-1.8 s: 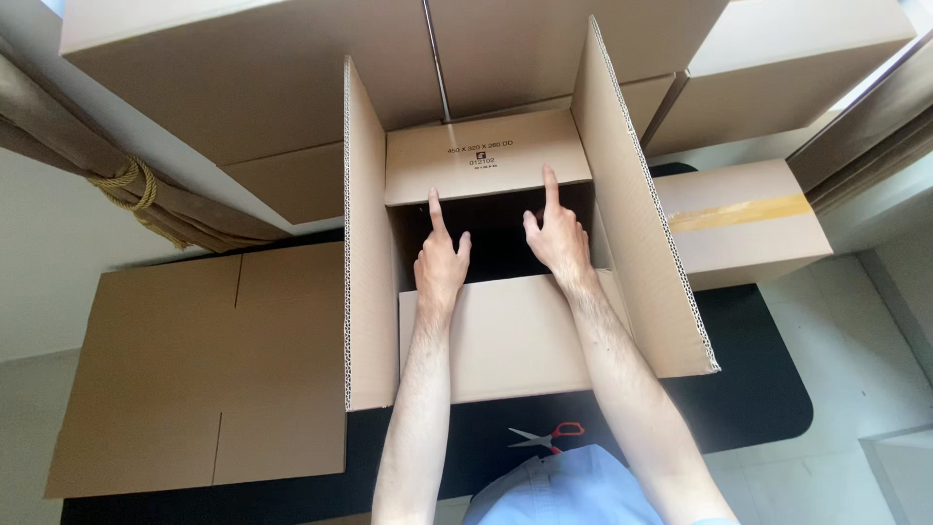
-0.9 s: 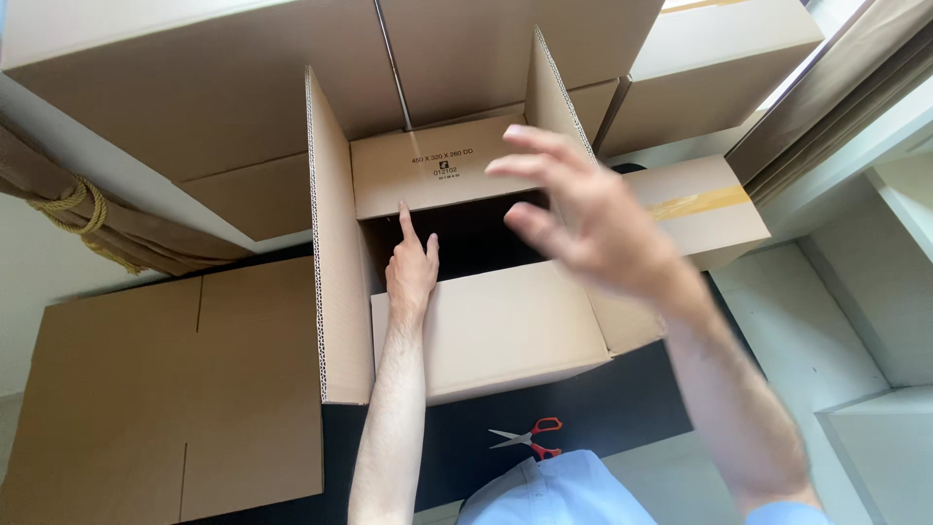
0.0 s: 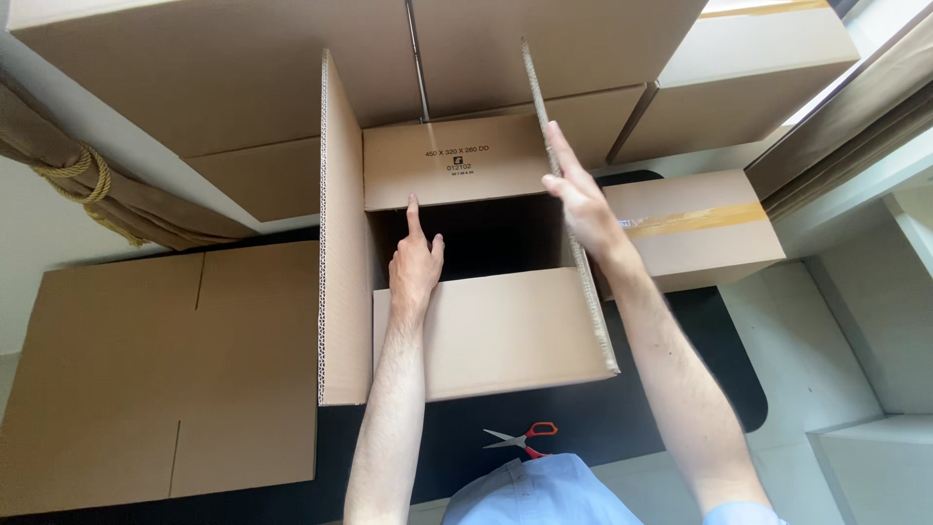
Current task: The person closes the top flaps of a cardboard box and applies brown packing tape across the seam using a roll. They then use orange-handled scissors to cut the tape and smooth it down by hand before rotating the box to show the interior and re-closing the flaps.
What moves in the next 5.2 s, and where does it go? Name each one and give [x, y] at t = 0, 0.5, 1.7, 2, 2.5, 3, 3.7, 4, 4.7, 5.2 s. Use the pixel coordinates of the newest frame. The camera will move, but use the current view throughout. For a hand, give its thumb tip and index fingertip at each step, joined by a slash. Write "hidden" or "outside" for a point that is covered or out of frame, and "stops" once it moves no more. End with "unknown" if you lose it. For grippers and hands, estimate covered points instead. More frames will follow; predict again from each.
roll of brown packing tape: hidden [375, 466] [375, 466] [375, 466] [375, 466] [375, 466] [375, 466] [375, 466] [375, 466] [374, 420]
left hand: [436, 240]/[410, 198] [438, 242]/[414, 200] [309, 231]/[305, 193] [342, 209]/[326, 150] [386, 211]/[374, 154] [479, 245]/[473, 206] [468, 249]/[466, 215] [435, 262]/[457, 228] [359, 426]/[372, 444] [387, 421]/[369, 414]
right hand: [548, 181]/[548, 125] [467, 243]/[464, 199] [469, 251]/[461, 205] [470, 249]/[462, 205] [468, 237]/[463, 201] [492, 223]/[478, 196] [466, 238]/[470, 210] [458, 255]/[451, 223] stops

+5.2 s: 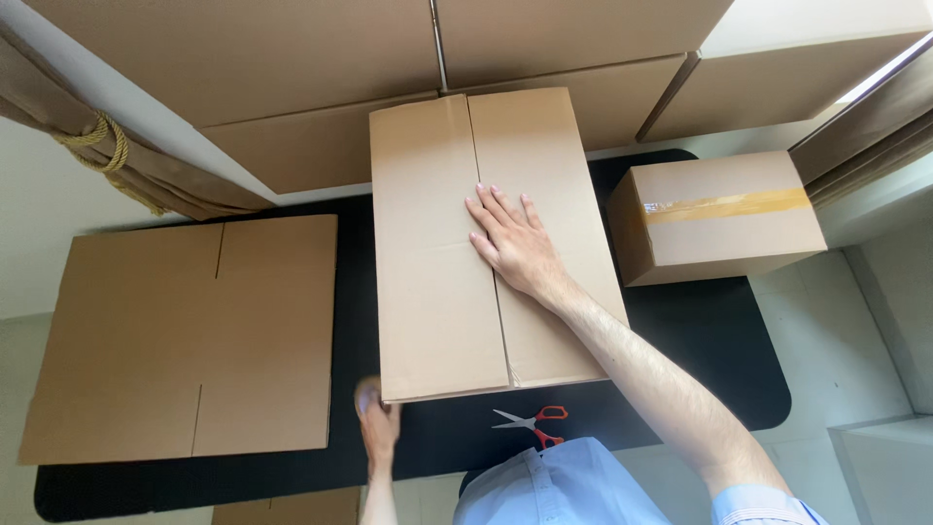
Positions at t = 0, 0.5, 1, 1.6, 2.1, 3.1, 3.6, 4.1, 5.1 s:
roll of brown packing tape: [375, 398] [327, 262] [496, 173] [505, 167] [500, 170] [491, 179] [482, 173] [484, 175] [489, 171]
left hand: [395, 393]/[378, 385] [345, 274]/[331, 269] [495, 214]/[490, 188] [498, 219]/[503, 195] [500, 223]/[504, 197] [500, 230]/[503, 210] [502, 232]/[499, 223] [500, 227]/[499, 216] [509, 228]/[498, 221]
right hand: [474, 236]/[468, 201] [471, 235]/[465, 202] [468, 239]/[498, 175] [509, 207]/[514, 166] [502, 203]/[515, 193] [502, 207]/[515, 184] [492, 212]/[487, 202] [513, 200]/[533, 186] [513, 199]/[521, 189]

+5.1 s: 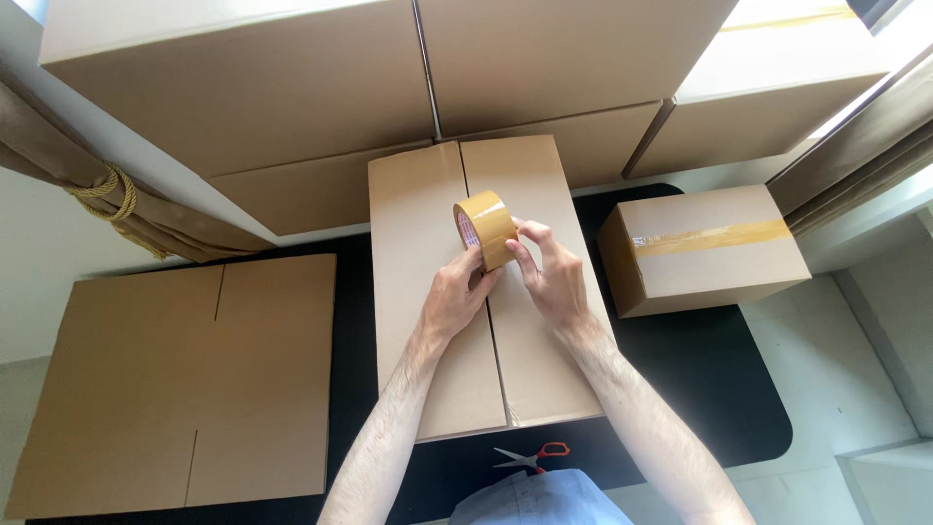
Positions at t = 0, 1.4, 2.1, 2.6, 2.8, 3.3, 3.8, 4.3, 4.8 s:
right hand: [508, 243]/[515, 233] [508, 243]/[514, 245] [509, 246]/[513, 244] [520, 242]/[519, 241] [529, 243]/[526, 242] [525, 243]/[521, 239] [532, 247]/[528, 245] [529, 243]/[524, 242] [535, 248]/[527, 247]

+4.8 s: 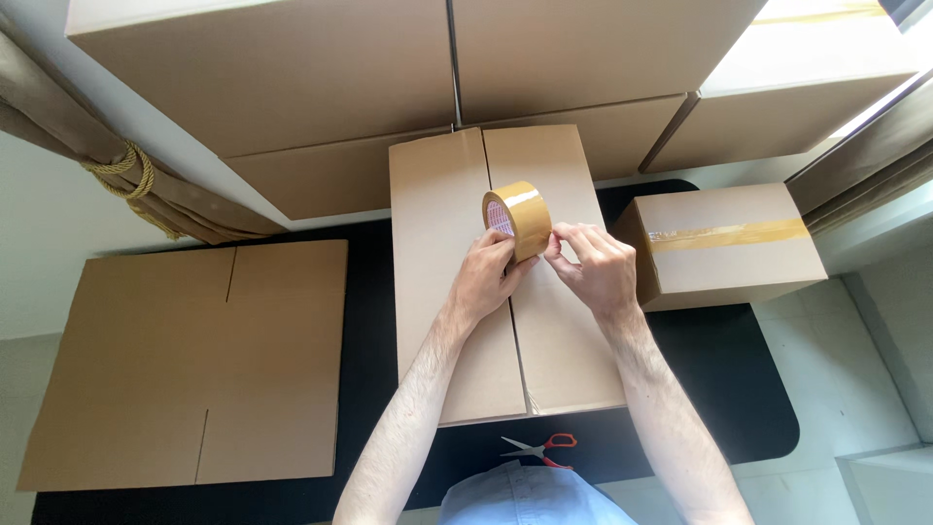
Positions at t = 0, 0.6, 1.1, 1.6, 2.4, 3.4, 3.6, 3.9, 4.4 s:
right hand: [560, 236]/[553, 235] [557, 230]/[551, 229] [551, 231]/[552, 223] [560, 230]/[554, 227] [558, 229]/[557, 219] [558, 229]/[555, 227] [547, 225]/[550, 213] [551, 221]/[553, 220] [545, 225]/[549, 224]

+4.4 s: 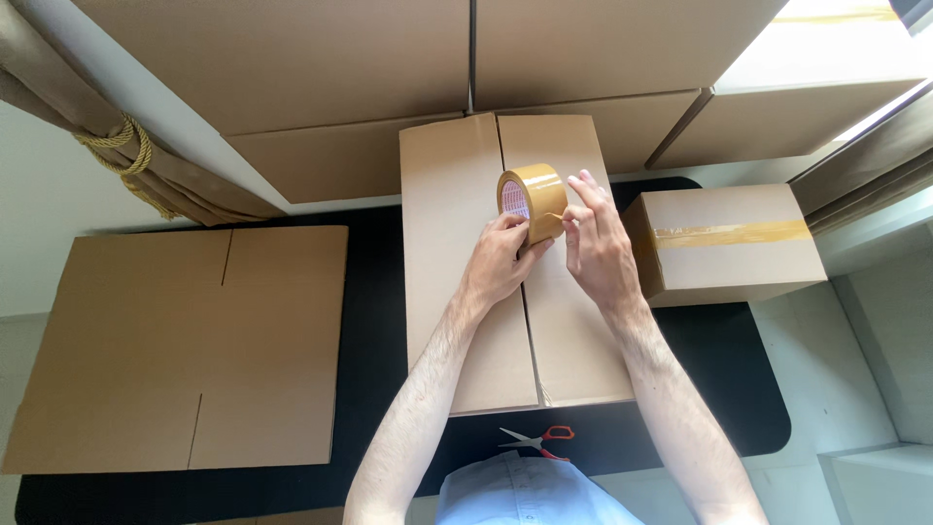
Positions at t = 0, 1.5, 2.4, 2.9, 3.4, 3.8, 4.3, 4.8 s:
large brown cardboard box with printed flap: [519, 258] [520, 262] [519, 261] [516, 261] [516, 286] [514, 314] stops
roll of brown packing tape: [532, 203] [545, 213] [520, 209] [525, 222] [530, 263] [528, 293] [530, 287] [532, 259]
left hand: [553, 244]/[531, 246] [556, 248]/[549, 249] [536, 249]/[521, 243] [542, 284]/[532, 245] [542, 321]/[540, 285] [540, 354]/[540, 314] [546, 329]/[539, 310] [534, 287]/[520, 291]
right hand: [562, 216]/[565, 215] [541, 236]/[564, 228] [541, 250]/[537, 253] [555, 215]/[565, 222] [560, 278]/[572, 285] [559, 316]/[570, 322] [554, 317]/[557, 329] [573, 308]/[567, 311]

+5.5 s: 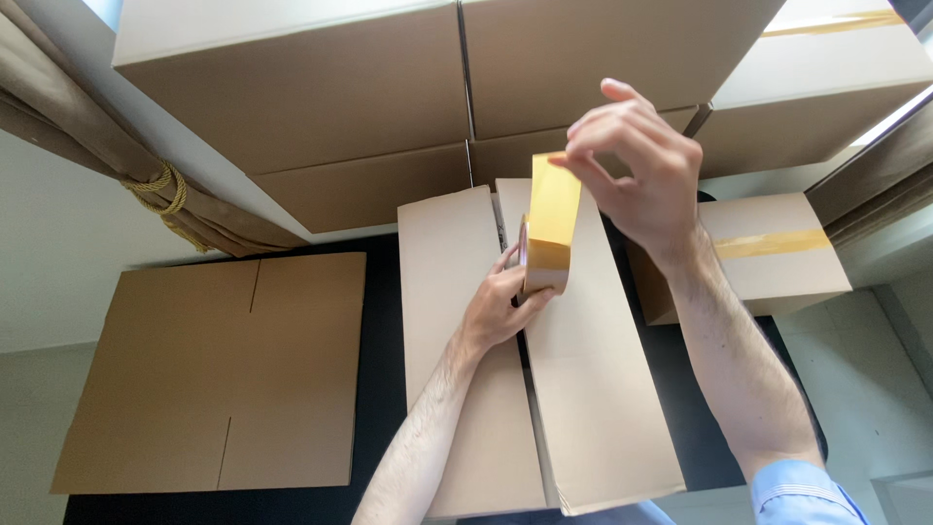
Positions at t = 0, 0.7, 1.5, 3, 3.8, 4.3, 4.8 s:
large brown cardboard box with printed flap: [523, 343] [521, 345] [522, 333] [522, 333] [522, 333] [521, 337] [512, 304]
roll of brown packing tape: [545, 255] [505, 242] [501, 255] [513, 287] [514, 289] [514, 290] [509, 271]
left hand: [551, 291]/[541, 292] [518, 252]/[499, 290] [494, 233]/[527, 266] [497, 251]/[534, 288] stops
right hand: [550, 153]/[574, 162] [504, 147]/[528, 150] [490, 67]/[507, 63] [487, 186]/[492, 184] [490, 208]/[492, 207] [490, 210]/[495, 212] [485, 153]/[482, 199]

